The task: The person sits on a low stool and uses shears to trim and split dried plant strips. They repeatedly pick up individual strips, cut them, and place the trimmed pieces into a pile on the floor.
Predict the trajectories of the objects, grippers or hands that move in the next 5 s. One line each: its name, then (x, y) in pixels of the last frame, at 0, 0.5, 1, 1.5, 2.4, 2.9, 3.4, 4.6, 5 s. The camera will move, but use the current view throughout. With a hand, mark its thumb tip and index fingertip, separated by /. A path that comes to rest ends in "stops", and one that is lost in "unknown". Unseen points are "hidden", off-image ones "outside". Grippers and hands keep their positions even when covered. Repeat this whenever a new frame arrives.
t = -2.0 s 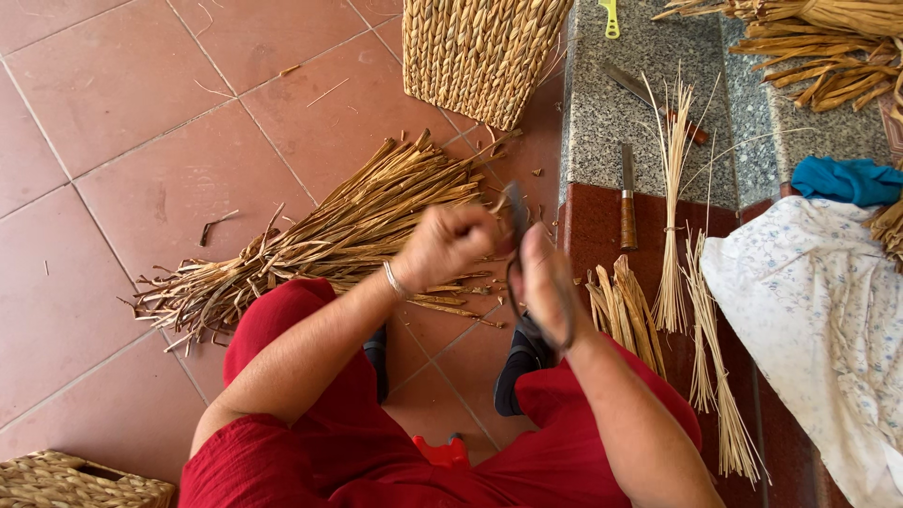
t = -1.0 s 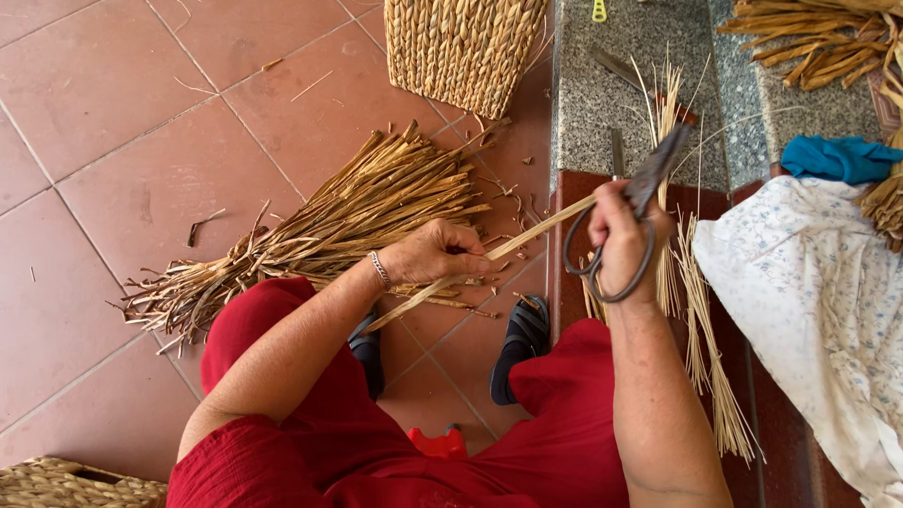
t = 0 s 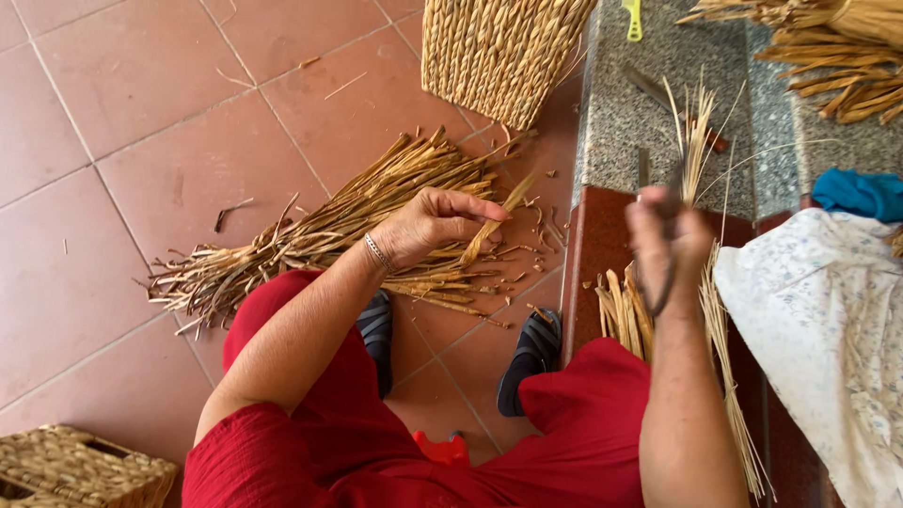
dark metal shears: (666, 226) (583, 236) (656, 219) (550, 262) (539, 262) (537, 258) (587, 243) (655, 253) (658, 350)
dried plant strip: (497, 222) (532, 238) (539, 247) (484, 259) (447, 286) (442, 291) (429, 295) (599, 292) (587, 300)
left hand: (480, 224)/(495, 220) (515, 249)/(512, 249) (529, 259)/(529, 259) (511, 209)/(517, 205) (513, 218)/(517, 226) (510, 224)/(513, 234) (512, 237)/(514, 236) (562, 250)/(563, 254) (547, 250)/(552, 257)
right hand: (640, 208)/(651, 197) (550, 225)/(549, 229) (622, 204)/(610, 215) (543, 245)/(526, 229) (536, 249)/(524, 248) (534, 251)/(521, 230) (604, 224)/(558, 236) (631, 252)/(636, 261) (643, 341)/(643, 348)

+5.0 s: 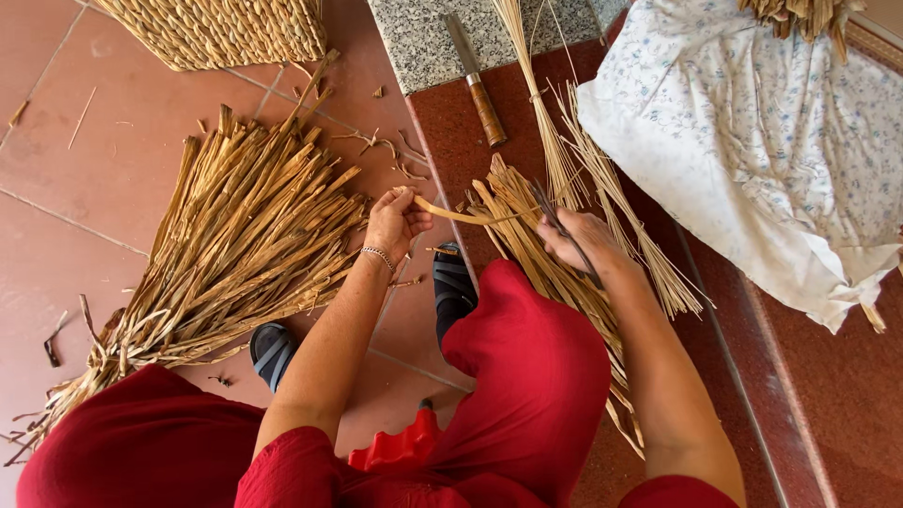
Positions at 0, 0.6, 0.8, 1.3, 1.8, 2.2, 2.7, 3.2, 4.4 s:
dark metal shears: (562, 230) (559, 217) (631, 266) (662, 278) (491, 196) (430, 197) (488, 168) (425, 210) (347, 271)
dried plant strip: (473, 219) (481, 218) (544, 241) hidden hidden hidden hidden hidden hidden
dried plant strip: hidden hidden hidden hidden hidden hidden (411, 210) (341, 309) (278, 300)
left hand: (406, 190)/(416, 193) (406, 191)/(414, 193) (458, 194)/(461, 191) (372, 227)/(375, 221) (348, 304)/(352, 284) (363, 288)/(358, 276) (405, 230)/(409, 219) (354, 245)/(363, 240) (284, 235)/(298, 242)
right hand: (543, 229)/(548, 235) (569, 226)/(569, 221) (621, 284)/(630, 280) (634, 280)/(647, 280) (458, 210)/(463, 203) (399, 207)/(405, 205) (444, 186)/(455, 148) (376, 238)/(382, 202) (318, 273)/(326, 244)

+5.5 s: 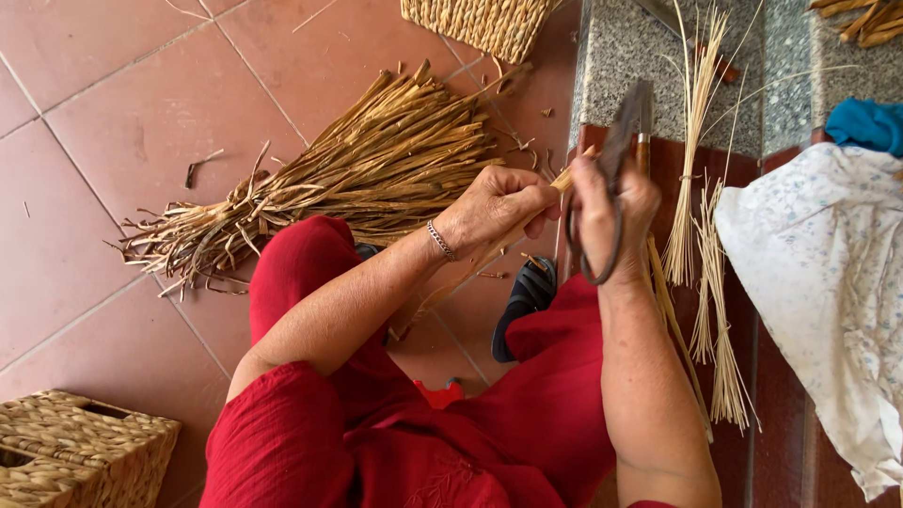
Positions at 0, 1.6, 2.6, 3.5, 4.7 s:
dark metal shears: (610, 172) (803, 307) (534, 243) (552, 219) (851, 503)
dried plant strip: (494, 251) (620, 298) (482, 179) (510, 212) (678, 341)
left hand: (550, 195)/(550, 220) (453, 311)/(454, 327) (457, 191)/(466, 205) (494, 220)/(494, 221) (554, 228)/(571, 217)
right hand: (585, 159)/(583, 177) (845, 271)/(831, 277) (515, 247)/(515, 186) (520, 213)/(521, 210) (850, 473)/(842, 468)

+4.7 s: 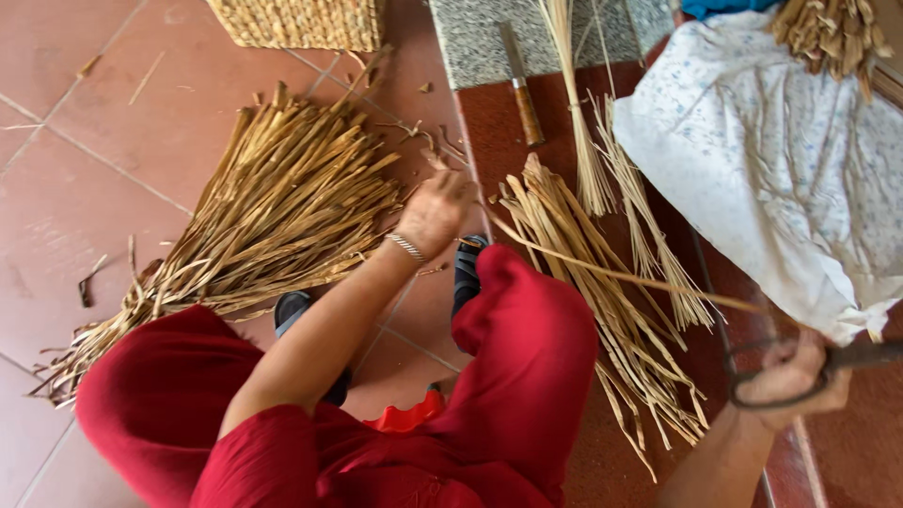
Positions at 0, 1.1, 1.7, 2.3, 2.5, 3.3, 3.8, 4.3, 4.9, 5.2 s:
dark metal shears: (818, 367) (601, 195) (497, 160) (437, 171) (418, 148) (615, 108) (377, 151) (357, 196) (335, 197) (341, 192)
tied bundle of dried plant strips: (254, 233) (254, 233) (254, 233) (254, 233) (287, 220) (241, 233) (147, 272) stops
dried plant strip: hidden hidden (254, 257) (345, 228) (334, 215) (488, 97) (312, 181) (283, 144) (274, 146) (272, 147)
left hand: (461, 208)/(472, 192) (340, 249)/(333, 227) (347, 194)/(341, 184) (367, 208)/(347, 173) (250, 281)/(234, 252) (136, 304)/(117, 290) (310, 212)/(292, 166) (277, 160)/(287, 149) (281, 159)/(291, 160) (276, 157)/(290, 164)
right hand: (809, 338)/(802, 336) (627, 171)/(580, 197) (462, 159)/(463, 161) (406, 178)/(420, 186) (390, 155)/(404, 160) (574, 68)/(580, 71) (340, 168)/(358, 166) (319, 183)/(318, 172) (306, 194)/(320, 187) (314, 193)/(342, 196)

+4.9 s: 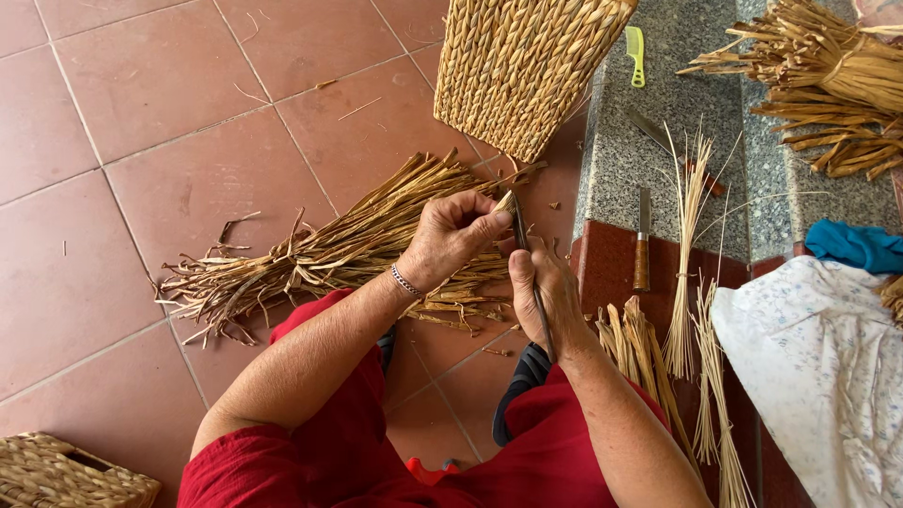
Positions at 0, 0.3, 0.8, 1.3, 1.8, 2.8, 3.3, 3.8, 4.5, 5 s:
dark metal shears: (526, 261) (528, 259) (526, 259) (565, 240) (576, 244) (754, 262) (775, 350) (770, 354) (583, 278) (580, 279)
dried plant strip: (501, 207) (502, 208) (504, 212) (511, 228) (531, 239) (610, 289) (609, 340) (599, 333) (512, 238) (503, 253)
left hand: (504, 219)/(504, 222) (503, 216)/(505, 224) (505, 224)/(508, 228) (513, 238)/(520, 242) (531, 250)/(529, 267) (529, 318)/(525, 343) (490, 358)/(482, 383) (457, 348)/(479, 344) (473, 249)/(487, 267) (480, 259)/(487, 276)
right hand: (521, 251)/(507, 248) (521, 252)/(515, 261) (523, 256)/(511, 261) (551, 228)/(538, 237) (555, 225)/(547, 232) (728, 242)/(734, 242) (794, 287)/(789, 293) (775, 298)/(773, 300) (582, 280)/(558, 237) (568, 267)/(546, 264)

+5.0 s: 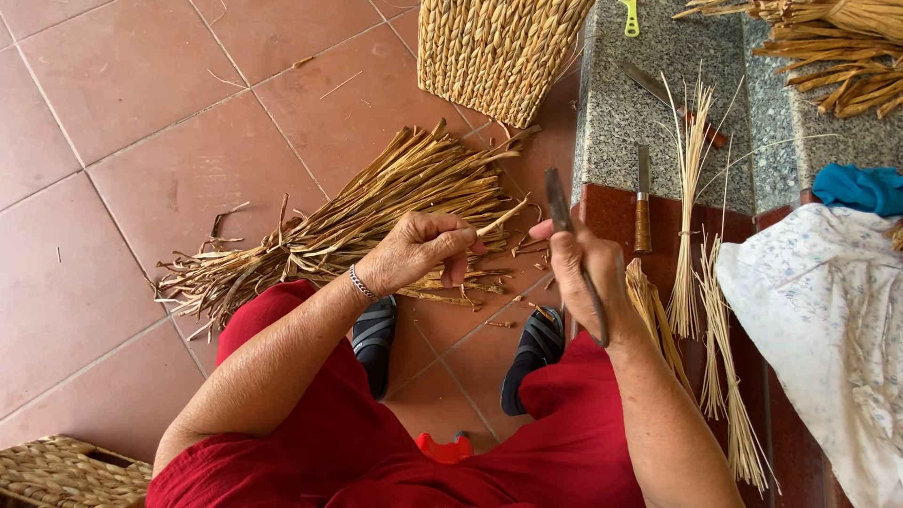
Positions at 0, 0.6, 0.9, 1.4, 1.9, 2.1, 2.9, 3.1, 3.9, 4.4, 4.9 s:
dark metal shears: (571, 247) (532, 241) (574, 213) (619, 193) (842, 371) (774, 444) (785, 401) (731, 324) (624, 250) (538, 248) (493, 280)
dried plant strip: (491, 226) (509, 230) (523, 257) (562, 243) (767, 302) (703, 374) hidden hidden hidden hidden hidden
left hand: (468, 234)/(477, 251) (490, 231)/(506, 237) (519, 289)/(515, 256) (526, 318)/(538, 305) (489, 285)/(497, 273) (481, 288)/(486, 277) (419, 281)/(416, 279) (417, 307)/(419, 299) (405, 271)/(404, 268) (317, 264)/(268, 223) (299, 241)/(290, 234)
right hand: (557, 236)/(536, 233) (535, 201)/(510, 219) (549, 197)/(547, 195) (597, 177)/(596, 177) (797, 357)/(796, 352) (740, 431)/(738, 431) (791, 346)/(773, 358) (745, 269)/(727, 285) (594, 236)/(591, 238) (510, 256)/(512, 247) (468, 291)/(472, 284)

